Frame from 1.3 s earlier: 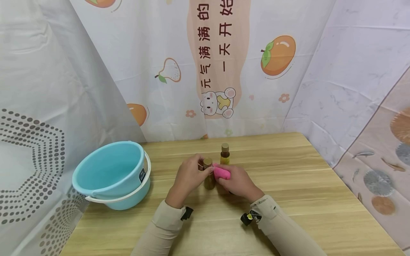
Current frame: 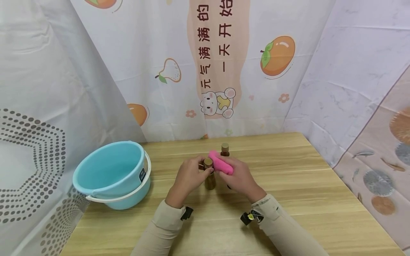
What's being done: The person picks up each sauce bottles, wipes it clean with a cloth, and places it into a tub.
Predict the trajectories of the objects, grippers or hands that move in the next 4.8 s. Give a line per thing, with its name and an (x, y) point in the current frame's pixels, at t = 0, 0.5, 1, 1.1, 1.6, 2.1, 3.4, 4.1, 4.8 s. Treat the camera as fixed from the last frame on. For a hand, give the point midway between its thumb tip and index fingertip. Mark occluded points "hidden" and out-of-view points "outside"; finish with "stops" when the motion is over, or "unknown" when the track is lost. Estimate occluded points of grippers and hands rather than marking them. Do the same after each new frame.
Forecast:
pink cloth: (221, 164) (221, 168) (221, 175) (221, 175) (221, 175) (221, 172) (221, 169) (221, 175) (221, 172)
right hand: (215, 164) (215, 169) (214, 175) (214, 175) (214, 176) (213, 171) (213, 169) (214, 176) (213, 172)

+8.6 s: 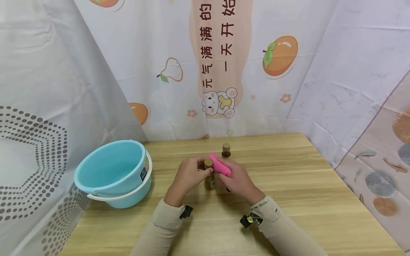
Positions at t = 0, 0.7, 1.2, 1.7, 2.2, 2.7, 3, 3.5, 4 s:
pink cloth: (220, 166) (221, 174) (221, 175) (222, 173) (221, 168) (220, 166) (222, 169) (221, 173) (221, 174)
right hand: (214, 167) (213, 174) (215, 175) (214, 172) (214, 167) (214, 167) (214, 169) (213, 174) (215, 175)

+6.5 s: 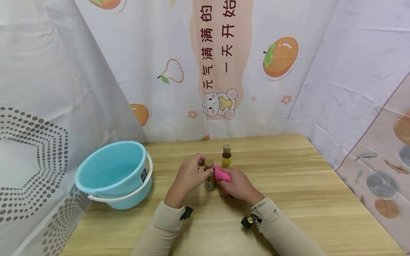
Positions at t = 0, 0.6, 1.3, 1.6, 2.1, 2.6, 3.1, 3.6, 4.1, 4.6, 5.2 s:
pink cloth: (222, 175) (222, 174) (222, 167) (222, 165) (222, 168) (222, 174) (223, 174) (222, 172) (223, 165) (222, 169) (222, 175)
right hand: (215, 176) (215, 174) (216, 166) (216, 164) (216, 168) (215, 175) (216, 175) (215, 171) (216, 165) (215, 170) (215, 175)

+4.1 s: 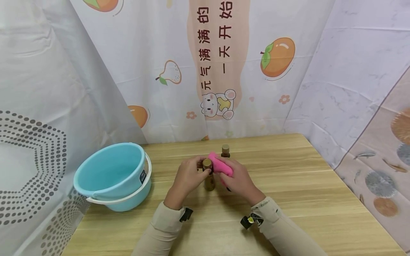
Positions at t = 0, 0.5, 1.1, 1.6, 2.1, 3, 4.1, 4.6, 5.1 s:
pink cloth: (221, 166) (221, 170) (221, 175) (221, 175) (221, 172) (220, 165) (221, 175) stops
right hand: (215, 165) (214, 171) (214, 175) (214, 175) (214, 172) (215, 165) (214, 176) (214, 176) (213, 172)

